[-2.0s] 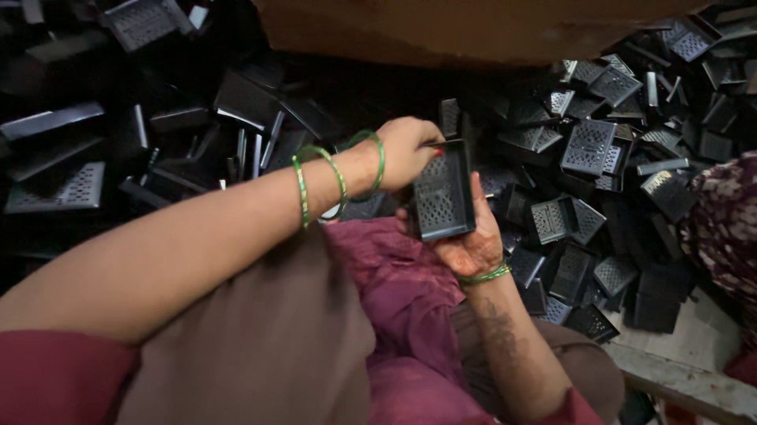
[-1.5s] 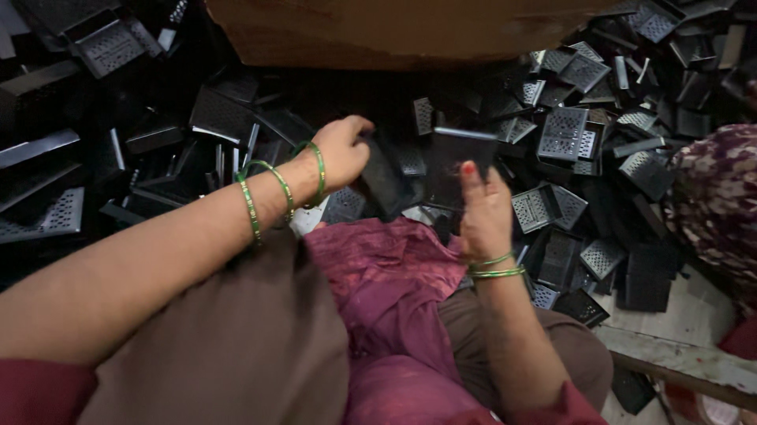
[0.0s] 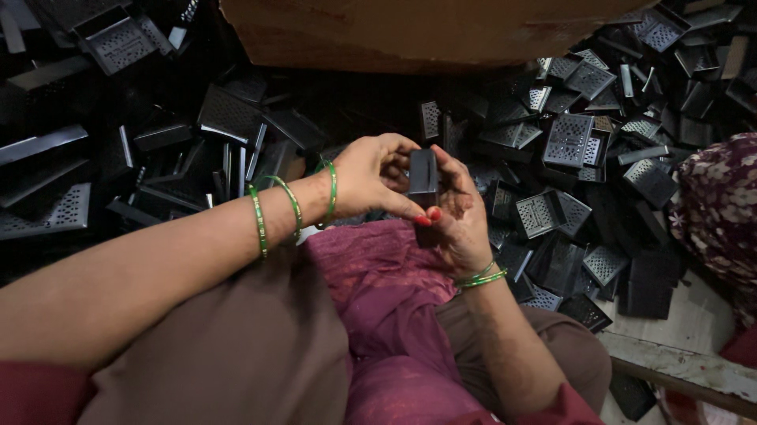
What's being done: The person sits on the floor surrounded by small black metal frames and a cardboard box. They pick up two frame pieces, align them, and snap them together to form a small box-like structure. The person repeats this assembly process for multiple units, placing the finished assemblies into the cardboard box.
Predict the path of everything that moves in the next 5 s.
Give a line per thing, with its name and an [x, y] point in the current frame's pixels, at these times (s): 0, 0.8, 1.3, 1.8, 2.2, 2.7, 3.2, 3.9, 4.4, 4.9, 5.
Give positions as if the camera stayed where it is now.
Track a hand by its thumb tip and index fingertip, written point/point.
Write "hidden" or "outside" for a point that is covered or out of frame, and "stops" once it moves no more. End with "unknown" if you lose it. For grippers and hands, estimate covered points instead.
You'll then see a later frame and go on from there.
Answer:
black perforated frame piece: [432, 177] [422, 197] [443, 131] hidden hidden hidden hidden hidden hidden hidden hidden
black perforated frame piece: [419, 177] [418, 192] [439, 127] hidden hidden hidden hidden hidden hidden hidden hidden
black perforated frame piece: hidden hidden hidden hidden hidden [364, 138] [346, 140] [359, 159] [374, 156] [389, 156] [398, 158]
black perforated frame piece: hidden hidden hidden hidden hidden hidden hidden [385, 152] [383, 155] [398, 157] [404, 160]
left hand: [419, 218]/[424, 159] [414, 187]/[404, 174] [434, 173]/[408, 158] [351, 166]/[343, 157] [360, 162]/[349, 138] [355, 81]/[390, 121] [301, 68]/[370, 121] [358, 98]/[372, 119] [377, 107]/[378, 114] [399, 130]/[393, 154] [408, 149]/[383, 147]
right hand: [432, 215]/[436, 148] [445, 176]/[434, 176] [460, 140]/[446, 135] outside [362, 218]/[338, 181] [401, 138]/[355, 146] [365, 194]/[378, 177] [382, 149]/[392, 117] [370, 159]/[396, 117] [420, 135]/[411, 131] [426, 136]/[415, 137]

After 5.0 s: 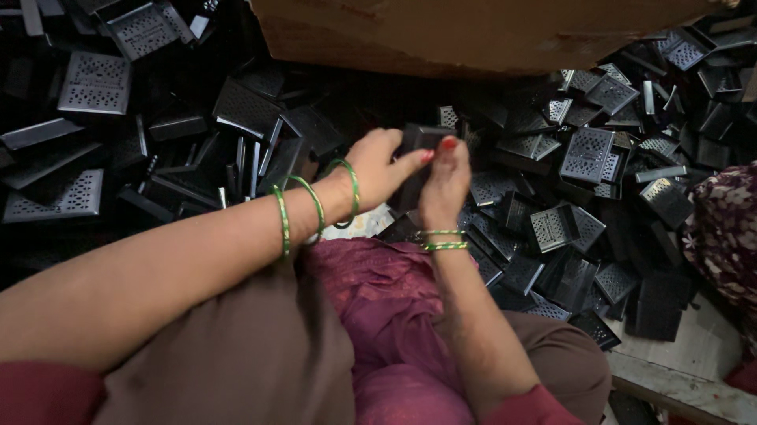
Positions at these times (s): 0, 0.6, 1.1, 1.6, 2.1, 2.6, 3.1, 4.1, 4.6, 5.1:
black perforated frame piece: [416, 163] [480, 17] hidden hidden hidden hidden hidden hidden hidden hidden
black perforated frame piece: [422, 165] [486, 20] hidden hidden hidden hidden hidden hidden hidden hidden
black perforated frame piece: hidden hidden hidden [362, 167] [374, 142] [479, 178] [468, 189] [499, 172] [474, 186] hidden
black perforated frame piece: hidden hidden hidden hidden [387, 159] [494, 181] [479, 189] [511, 172] [479, 190] hidden
left hand: [429, 155]/[401, 151] [480, 47]/outside [360, 175]/[348, 161] [375, 151]/[364, 159] [390, 81]/[404, 131] [508, 130]/[498, 161] [475, 199]/[482, 163] [492, 203]/[508, 149] [467, 169]/[461, 163] [305, 205]/[316, 193]
right hand: [447, 143]/[434, 142] outside [418, 83]/[443, 53] [362, 198]/[381, 153] [352, 181]/[389, 132] [525, 172]/[511, 160] [493, 214]/[494, 154] [501, 222]/[512, 156] [527, 161]/[513, 157] unknown

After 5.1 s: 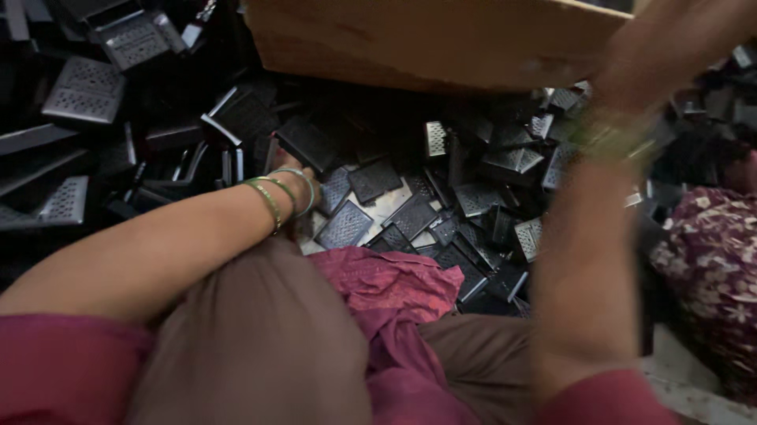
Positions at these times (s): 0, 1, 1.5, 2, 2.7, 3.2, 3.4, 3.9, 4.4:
black perforated frame piece: hidden [385, 147] [409, 165] [412, 170] [411, 173] [403, 171] [407, 162] [409, 167] [399, 167]
black perforated frame piece: hidden [451, 162] [432, 164] [429, 170] [428, 168] [415, 171] [419, 162] [421, 167] [411, 167]
left hand: [294, 214]/[305, 203] [365, 118]/[388, 146] [418, 202]/[408, 145] [414, 228]/[401, 148] [414, 234]/[397, 155] [407, 238]/[401, 155] [412, 236]/[403, 149] [411, 240]/[411, 148] [407, 236]/[413, 144]

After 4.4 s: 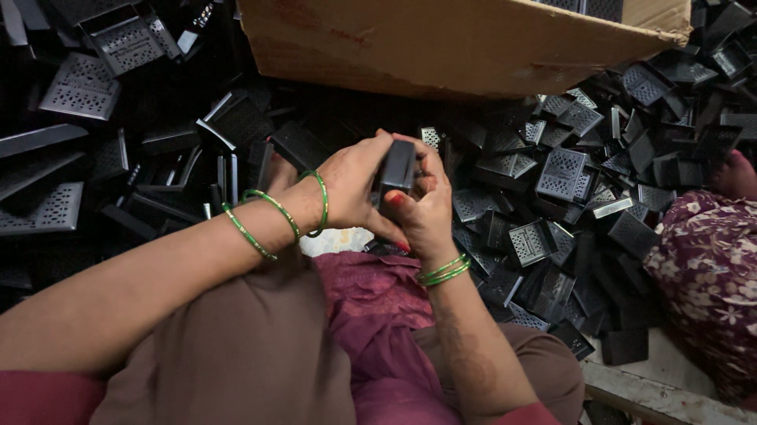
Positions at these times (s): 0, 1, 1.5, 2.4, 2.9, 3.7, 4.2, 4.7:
black perforated frame piece: [394, 172] [386, 157] [539, 70] hidden hidden hidden hidden hidden
black perforated frame piece: [406, 172] [391, 161] [545, 72] hidden hidden hidden hidden hidden
black perforated frame piece: [300, 146] hidden hidden [316, 139] [437, 142] [451, 283] [447, 266] [464, 204]
black perforated frame piece: hidden hidden [412, 218] [409, 204] [473, 199] [493, 345] [478, 314] [478, 225]
left hand: [401, 241]/[407, 150] [383, 109]/[369, 119] [353, 122]/[335, 111] [311, 142]/[307, 133] [448, 146]/[414, 131] [443, 326]/[461, 213] [428, 316]/[469, 215] [471, 199]/[483, 170]
right hand: [389, 198]/[398, 140] [402, 156]/[398, 167] [538, 82]/[612, 68] [395, 220]/[423, 187] [445, 200]/[485, 148] [447, 327]/[485, 215] [434, 310]/[484, 216] [474, 214]/[486, 160]

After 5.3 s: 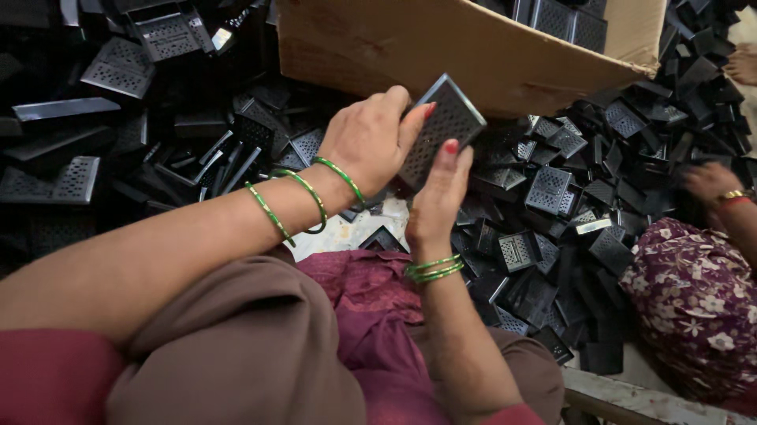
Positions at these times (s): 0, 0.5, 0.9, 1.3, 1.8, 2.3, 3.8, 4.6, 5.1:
black perforated frame piece: [438, 130] [409, 147] [492, 68] hidden hidden hidden hidden hidden hidden
black perforated frame piece: [442, 133] [411, 154] [493, 75] hidden hidden hidden hidden hidden hidden
black perforated frame piece: hidden hidden hidden [306, 182] [302, 178] [378, 144] [428, 182] [402, 181] [692, 25]
black perforated frame piece: hidden hidden hidden hidden hidden [444, 181] [451, 177] [408, 184] [697, 27]
left hand: [427, 113]/[401, 117] [421, 95]/[384, 113] [385, 112]/[362, 107] [301, 201]/[303, 172] [296, 200]/[295, 171] [371, 177]/[373, 128] [425, 220]/[418, 155] [443, 116]/[400, 139] [293, 150]/[277, 109]
right hand: [454, 146]/[439, 136] [403, 171]/[408, 149] [487, 106]/[496, 105] [582, 82]/[613, 61] [463, 228]/[445, 197] [424, 209]/[454, 157] [444, 204]/[460, 158] [403, 204]/[417, 184] [648, 24]/[717, 11]

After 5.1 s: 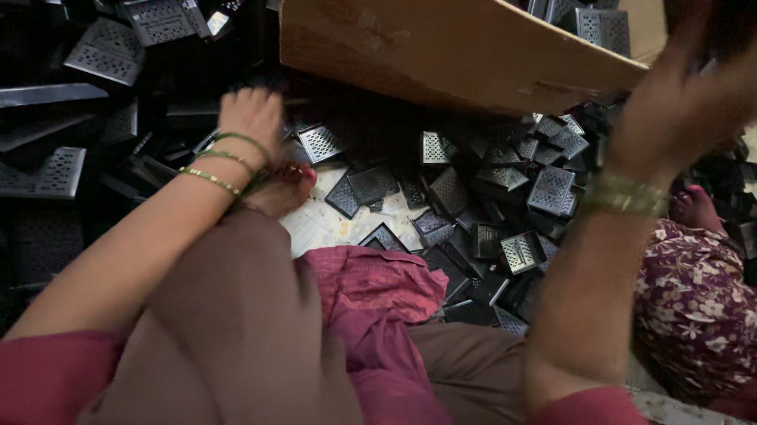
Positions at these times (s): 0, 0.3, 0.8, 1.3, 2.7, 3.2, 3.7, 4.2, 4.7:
black perforated frame piece: hidden hidden hidden [375, 183] [437, 194] [454, 198] [468, 204] [432, 205] [400, 226]
black perforated frame piece: hidden hidden hidden hidden hidden hidden [362, 120] [410, 218] [374, 237]
black perforated frame piece: [106, 51] [106, 51] [106, 51] [85, 44] hidden hidden hidden hidden hidden
left hand: [293, 144]/[276, 101] [236, 154]/[231, 125] [202, 125]/[195, 120] [192, 87]/[151, 67] [287, 176]/[301, 140] [289, 175]/[292, 145] [362, 152]/[344, 106] [403, 210]/[406, 192] [372, 232]/[350, 227]
right hand: [679, 26]/[752, 15] [483, 96]/[495, 80] [333, 174]/[317, 136] [368, 199]/[390, 176] [430, 212]/[446, 195] [450, 214]/[459, 202] [463, 217]/[473, 196] [424, 231]/[443, 188] [403, 235]/[404, 214]

